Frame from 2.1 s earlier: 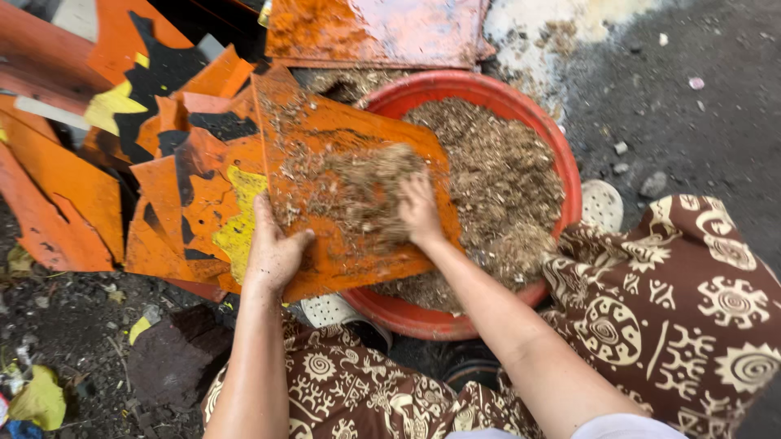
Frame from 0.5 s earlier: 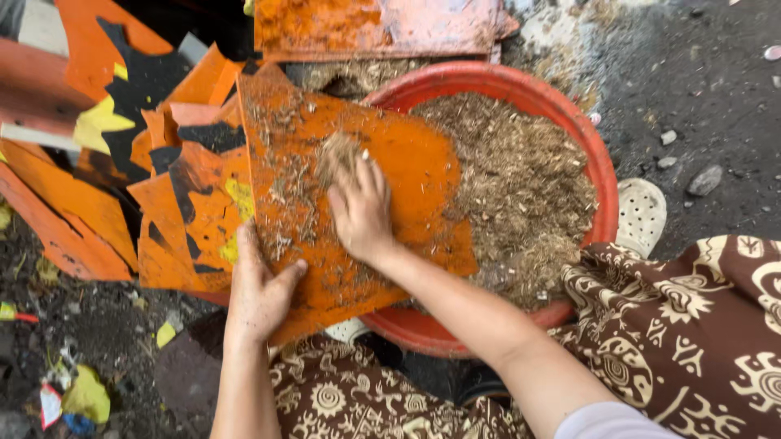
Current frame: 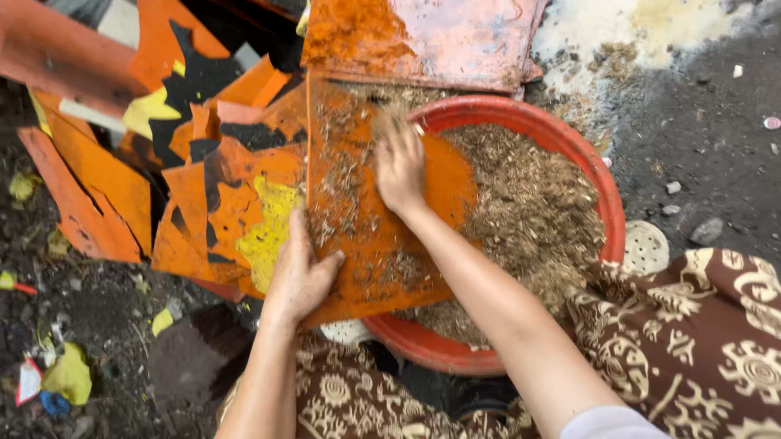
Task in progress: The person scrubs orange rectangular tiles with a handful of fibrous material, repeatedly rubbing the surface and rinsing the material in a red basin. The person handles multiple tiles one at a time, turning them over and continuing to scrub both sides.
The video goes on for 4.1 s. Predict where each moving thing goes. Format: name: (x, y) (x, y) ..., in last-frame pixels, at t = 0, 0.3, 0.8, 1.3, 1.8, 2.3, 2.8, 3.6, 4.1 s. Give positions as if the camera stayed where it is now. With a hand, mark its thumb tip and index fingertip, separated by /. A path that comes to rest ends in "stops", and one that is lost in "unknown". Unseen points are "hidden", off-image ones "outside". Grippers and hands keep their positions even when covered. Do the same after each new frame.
orange rectangular tile: (381, 205) (376, 216) (369, 219) (371, 233) (370, 246) (373, 225) (365, 235) (388, 249) (384, 249)
handful of brown fibrous material: (390, 126) (337, 207) (417, 162) (384, 240) (332, 242) (350, 229) (408, 221) (349, 237) (346, 221)
left hand: (338, 257)/(296, 211) (337, 255)/(305, 201) (337, 261)/(305, 210) (326, 262)/(294, 212) (287, 246)/(335, 234) (314, 238)/(331, 232) (309, 240)/(298, 213) (324, 227)/(349, 213) (321, 222)/(342, 200)
right hand: (385, 137)/(391, 107) (341, 227)/(330, 193) (414, 166)/(413, 143) (383, 252)/(375, 223) (334, 267)/(331, 240) (351, 262)/(353, 234) (403, 245)/(414, 225) (343, 242)/(351, 247) (341, 232)/(345, 224)

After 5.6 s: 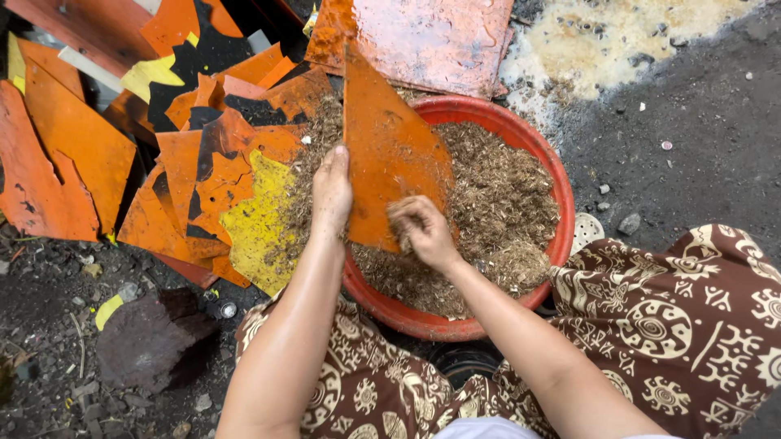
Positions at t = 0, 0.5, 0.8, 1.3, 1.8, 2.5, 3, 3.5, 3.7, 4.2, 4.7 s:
orange rectangular tile: (390, 159) (385, 169) (384, 172) (389, 142) (362, 206) (360, 209) (366, 203) (365, 201) (368, 207) (371, 199) (388, 183)
handful of brown fibrous material: (403, 217) (408, 194) (412, 181) (458, 118) (441, 135) (421, 133) (330, 150) (364, 144) (376, 148) hidden hidden
left hand: (341, 147)/(357, 145) (340, 185)/(312, 167) (348, 197)/(317, 170) (352, 176)/(321, 153) (312, 233)/(283, 219) (318, 243)/(276, 230) (327, 234)/(270, 219) (332, 236)/(278, 228) (331, 242)/(274, 230) (331, 225)/(276, 217) (343, 188)/(314, 173)
right hand: (396, 210)/(391, 212) (409, 204)/(399, 186) (413, 186)/(407, 170) (451, 113)/(452, 106) (441, 135)/(434, 128) (417, 143)/(411, 134) (319, 169)/(319, 144) (344, 163)/(361, 138) (361, 177)/(367, 147) (418, 210)/(438, 182) (448, 227)/(456, 201)

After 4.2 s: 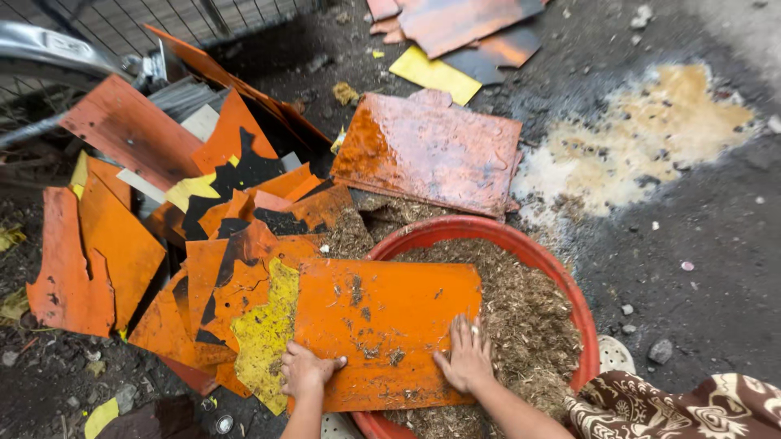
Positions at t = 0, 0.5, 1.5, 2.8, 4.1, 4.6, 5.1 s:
orange rectangular tile: (388, 333) (406, 326) (416, 312) (409, 293) (422, 297) stops
handful of brown fibrous material: hidden hidden (480, 363) (436, 294) (395, 257) (391, 257) (393, 301)
left hand: (344, 360)/(290, 348) (360, 332)/(333, 311) (383, 308)/(364, 270) (381, 293)/(365, 258) (395, 278)/(379, 256) (401, 282)/(380, 255) (388, 282)/(376, 261)
right hand: (436, 350)/(457, 319) (468, 374)/(476, 342) (505, 394)/(485, 350) (441, 295)/(451, 272) (399, 273)/(399, 245) (391, 277)/(388, 251) (393, 316)/(387, 287)

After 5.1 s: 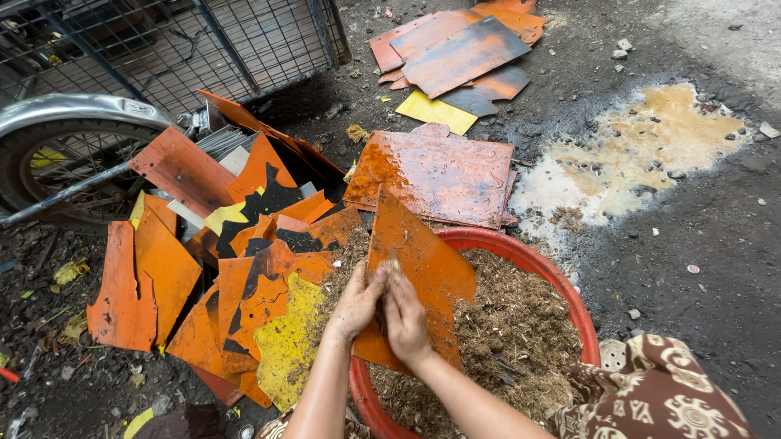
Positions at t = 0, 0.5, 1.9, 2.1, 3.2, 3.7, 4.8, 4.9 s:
orange rectangular tile: (415, 283) (407, 285) (395, 284) (365, 286) (352, 273) (371, 275) stops
handful of brown fibrous material: (388, 280) (425, 287) hidden hidden hidden (437, 281) (403, 302) (432, 307)
left hand: (384, 265)/(375, 252) (379, 308)/(367, 257) (354, 303)/(342, 281) (313, 308)/(300, 282) (296, 290)/(282, 268) (334, 279)/(325, 262) (325, 278)/(326, 269) (327, 277)/(324, 267)
right hand: (388, 294)/(383, 269) (420, 277)/(417, 255) (469, 320)/(470, 307) (491, 331)/(491, 323) (460, 312)/(448, 301) (429, 302)/(439, 267) (401, 304)/(413, 293) (425, 302)/(437, 297)

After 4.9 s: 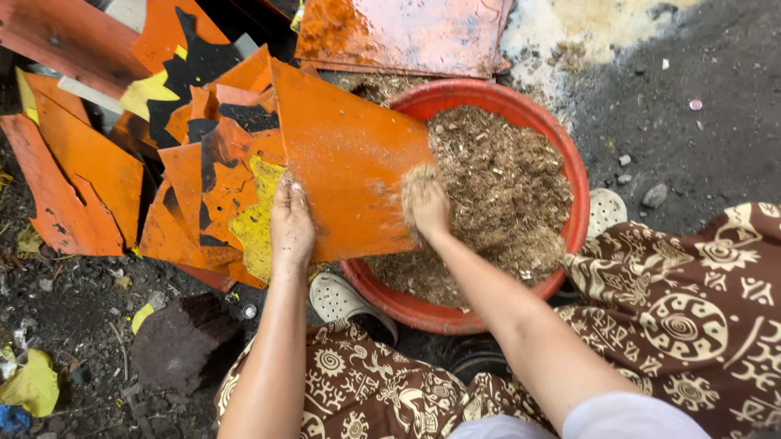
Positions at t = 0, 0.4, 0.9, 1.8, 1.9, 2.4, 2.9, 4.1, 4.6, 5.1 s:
orange rectangular tile: (354, 168) (358, 183) (352, 171) (344, 170) (346, 170) (344, 165) (349, 170) (356, 167) (330, 170) (330, 170)
handful of brown fibrous material: (420, 190) (380, 200) (369, 200) (450, 136) (457, 169) (452, 143) (459, 151) (427, 218) hidden hidden
left hand: (296, 184)/(290, 170) (305, 229)/(260, 206) (371, 246)/(323, 193) (386, 246)/(344, 194) (386, 246)/(344, 194) (386, 244)/(346, 193) (387, 249)/(348, 201) (384, 248)/(358, 194) (412, 237)/(390, 209) (389, 258)/(386, 253)
right hand: (413, 186)/(425, 178) (380, 216)/(389, 195) (356, 224)/(351, 202) (441, 130)/(450, 118) (449, 159)/(463, 142) (442, 137)/(461, 126) (443, 148)/(452, 134) (411, 244)/(410, 215) (443, 236)/(448, 207) (465, 246)/(470, 218)

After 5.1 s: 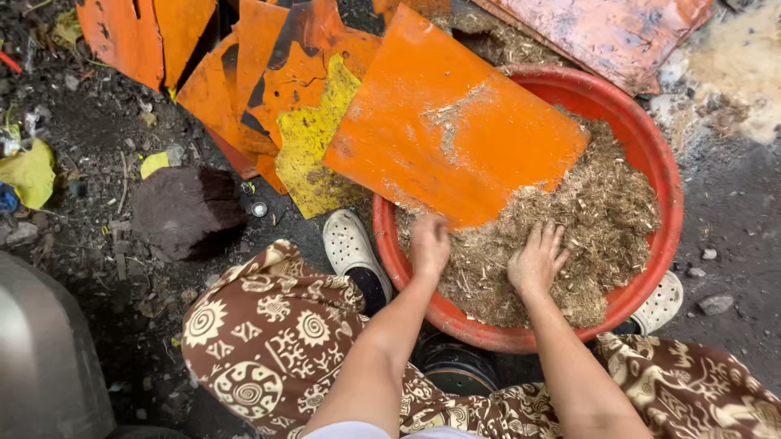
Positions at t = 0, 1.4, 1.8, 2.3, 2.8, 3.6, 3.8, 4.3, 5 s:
orange rectangular tile: (451, 128) (419, 99) (448, 38) (513, 98) (447, 108) (480, 128) (485, 133) (479, 129) (424, 103)
handful of brown fibrous material: hidden hidden hidden hidden (538, 181) (578, 80) (624, 78) (605, 76) (545, 163)
left hand: (441, 228)/(441, 222) (398, 173)/(384, 215) (410, 104)/(399, 83) (509, 61)/(513, 29) (490, 68)/(496, 40) (517, 108)/(534, 89) (510, 111)/(529, 93) (505, 109)/(524, 90) (451, 59)/(453, 10)
right hand: (524, 247)/(542, 221) (527, 203)/(537, 193) (539, 203)/(553, 198) (562, 194)/(570, 182) (497, 217)/(525, 177) (554, 95)/(564, 65) (630, 73)/(653, 49) (599, 73)/(605, 66) (536, 185)/(538, 158)

